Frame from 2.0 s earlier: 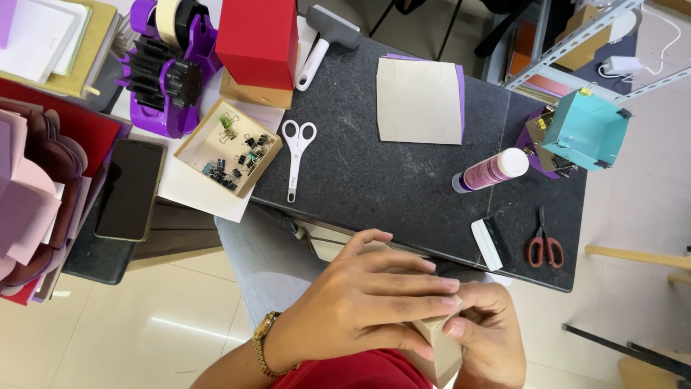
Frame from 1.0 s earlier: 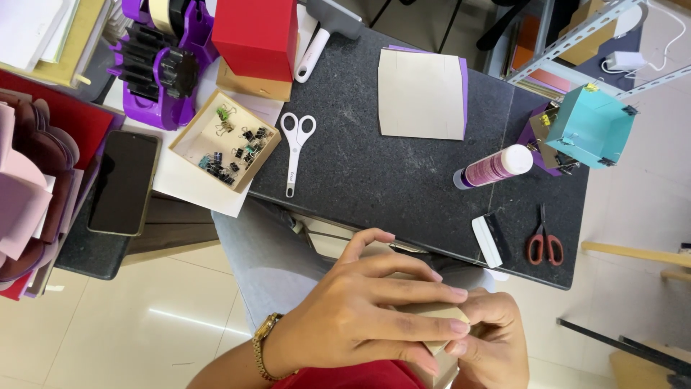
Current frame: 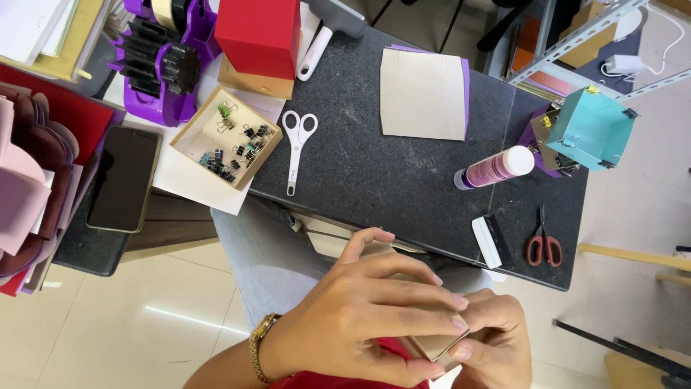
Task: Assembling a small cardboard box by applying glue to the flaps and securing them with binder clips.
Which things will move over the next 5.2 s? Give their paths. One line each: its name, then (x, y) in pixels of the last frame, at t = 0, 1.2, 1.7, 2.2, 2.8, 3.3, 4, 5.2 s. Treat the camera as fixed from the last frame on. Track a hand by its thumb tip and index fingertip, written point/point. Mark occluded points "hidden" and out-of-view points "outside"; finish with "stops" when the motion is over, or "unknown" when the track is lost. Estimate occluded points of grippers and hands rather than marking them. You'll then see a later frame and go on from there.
tan cardboard box: (423, 319) (420, 318) (417, 317) (417, 317) (418, 317) (417, 312) (412, 303) (403, 291)
left hand: (449, 358)/(459, 328) (440, 367)/(452, 326) (429, 375)/(448, 332) (430, 371)/(448, 338) (433, 367)/(451, 337) (433, 367)/(449, 336) (430, 356)/(448, 330) (432, 361)/(447, 312)
right hand: (451, 346)/(436, 351) (451, 345)/(438, 346) (431, 363)/(425, 354) (431, 360)/(425, 353) (432, 357)/(426, 354) (444, 344)/(437, 350) (438, 337)/(433, 342) (448, 352)/(447, 349)

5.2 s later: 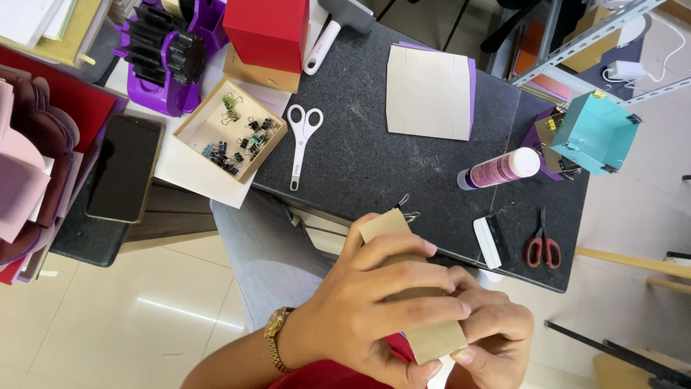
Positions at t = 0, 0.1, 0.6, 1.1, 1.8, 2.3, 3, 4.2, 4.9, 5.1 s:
tan cardboard box: (412, 290) (412, 288) (354, 282) (143, 290) (183, 251) (312, 272) (336, 281) (353, 271) (382, 269) (389, 274)
pale gold binder clip: (230, 117) (230, 117) (230, 117) (214, 115) (264, 122) (371, 316) (397, 346) (351, 215) (391, 204) (425, 212)
left hand: (444, 360)/(459, 311) (443, 361)/(456, 310) (367, 354)/(393, 305) (88, 356)/(157, 292) (165, 308)/(213, 247) (331, 353)/(353, 293) (369, 366)/(383, 307) (300, 223)/(341, 184) (379, 275)/(358, 209) (382, 283)/(388, 216)
right hand: (457, 352)/(454, 349) (456, 350)/(452, 348) (467, 287)/(434, 267) (234, 119)/(229, 103) (280, 144)/(276, 108) (380, 323)/(390, 292) (392, 352)/(397, 322) (380, 326)/(373, 315) (409, 267)/(405, 248) (395, 261)/(399, 239)

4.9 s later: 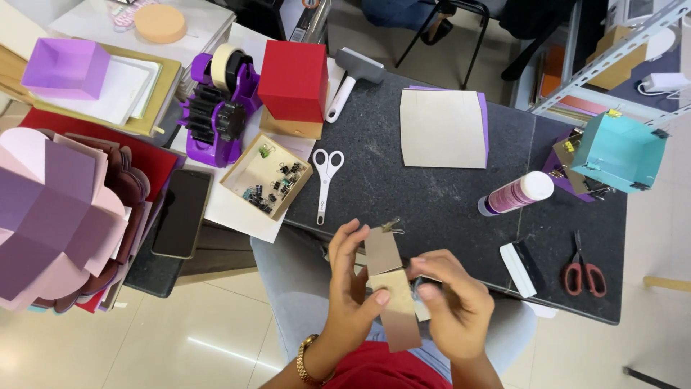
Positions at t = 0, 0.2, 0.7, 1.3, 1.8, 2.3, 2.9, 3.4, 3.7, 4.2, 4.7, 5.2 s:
tan cardboard box: (391, 286) (396, 289) (435, 263) (407, 296) (417, 320) (421, 289) (443, 271) (448, 271) stops
purple and white glue bottle: (516, 193) (516, 193) (516, 193) (516, 193) (518, 175) (607, 246) (481, 309) (469, 306) (469, 307) (463, 311) (470, 312) (466, 307)
pale gold binder clip: (391, 226) (418, 231) (468, 235) (428, 256) (459, 287) (468, 253) (493, 253) (500, 251) (499, 254) (500, 263) (501, 253) (499, 249)
left hand: (387, 291)/(369, 234) (384, 294)/(392, 237) (413, 277)/(399, 227) (368, 251)/(388, 226) (381, 263)/(406, 230) (379, 251)/(396, 216) (401, 264)/(404, 217) (406, 275)/(406, 223) (403, 275)/(405, 221) (401, 278)/(402, 222) stops
right hand: (416, 283)/(412, 266) (405, 279)/(405, 258) (410, 265)/(404, 264) (518, 218)/(582, 199) (495, 178)/(531, 173) (597, 249)/(587, 226) (460, 316)/(497, 302) (450, 318)/(483, 299) (450, 316)/(483, 299) (445, 322)/(475, 303) (452, 325)/(485, 305) (444, 316)/(479, 301)

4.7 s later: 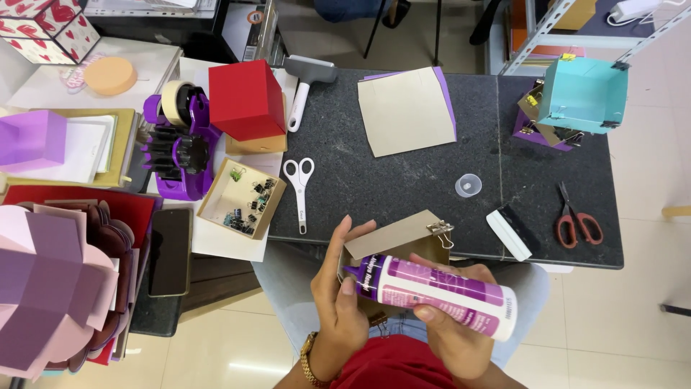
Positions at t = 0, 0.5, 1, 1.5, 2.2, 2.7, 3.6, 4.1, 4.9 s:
tan cardboard box: (393, 259) (394, 258) (394, 258) (390, 261) (346, 252) (347, 241) (379, 228) (391, 244) (385, 256)
purple and white glue bottle: (434, 293) (429, 289) (433, 289) (434, 297) (523, 185) (496, 169) (484, 169) stops
pale gold binder clip: (439, 230) (437, 226) (436, 224) (438, 240) (375, 210) (374, 199) (411, 198) (395, 202) (380, 212)
left hand: (344, 278)/(345, 219) (344, 280)/(344, 220) (344, 279)/(344, 220) (338, 279)/(340, 219) (300, 253)/(298, 214) (299, 239)/(301, 204) (382, 268)/(356, 236) (386, 285)/(396, 264) (404, 307)/(387, 238)
right hand: (420, 309)/(451, 282) (411, 301)/(445, 279) (414, 302)/(451, 281) (413, 309)/(444, 282) (512, 185)/(530, 185) (482, 169)/(511, 161) (387, 279)/(378, 263) (399, 278)/(393, 269) (402, 300)/(401, 306)

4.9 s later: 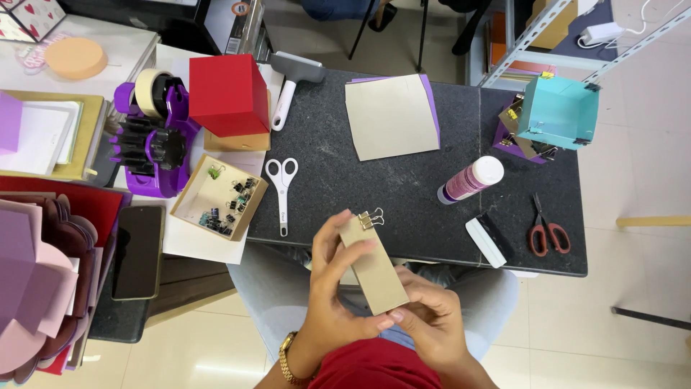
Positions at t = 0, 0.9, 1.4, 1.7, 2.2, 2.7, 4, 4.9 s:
tan cardboard box: (373, 265) (372, 271) (369, 270) (374, 264) (374, 265) (376, 267) (378, 297) (367, 317)
pale gold binder clip: (369, 219) (370, 223) (367, 219) (363, 217) (363, 219) (367, 221) (370, 240) (376, 254)
left hand: (392, 318)/(376, 247) (398, 320)/(391, 282) (398, 307)/(395, 288) (398, 297)/(396, 271) (400, 300)/(395, 265) (391, 303)/(401, 289) (379, 314)/(396, 316) (360, 293)/(377, 292)
right hand: (389, 310)/(387, 315) (407, 300)/(400, 314) (414, 296)/(399, 303) (410, 298)/(399, 297) (409, 298)/(399, 287) (404, 304)/(394, 283) (396, 321)/(387, 320) (389, 302)/(393, 301)

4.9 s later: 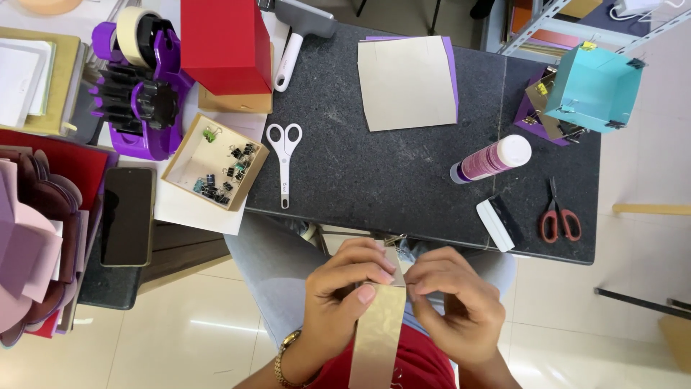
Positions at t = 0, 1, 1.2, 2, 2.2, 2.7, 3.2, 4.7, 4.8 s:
tan cardboard box: (380, 308) (393, 334) (391, 332) (395, 309) (398, 308) (392, 298) (390, 306) (400, 263) (403, 266)
pale gold binder clip: (393, 240) hidden hidden (428, 255) (431, 255) (420, 248) (421, 248) (443, 246) (448, 251)
left hand: (375, 283)/(392, 281) (393, 323)/(398, 311) (388, 319)/(396, 309) (396, 352)/(405, 260) (401, 367)/(411, 284) (411, 353)/(413, 328) (399, 329)/(405, 320) (388, 296)/(378, 273) (388, 297)/(382, 275)
right hand: (404, 292)/(411, 292) (404, 313)/(407, 297) (402, 307)/(409, 298) (433, 335)/(426, 333) (445, 346)/(434, 344) (444, 351)/(428, 331) (415, 316)/(415, 316) (394, 277)/(397, 278) (393, 281)/(395, 281)

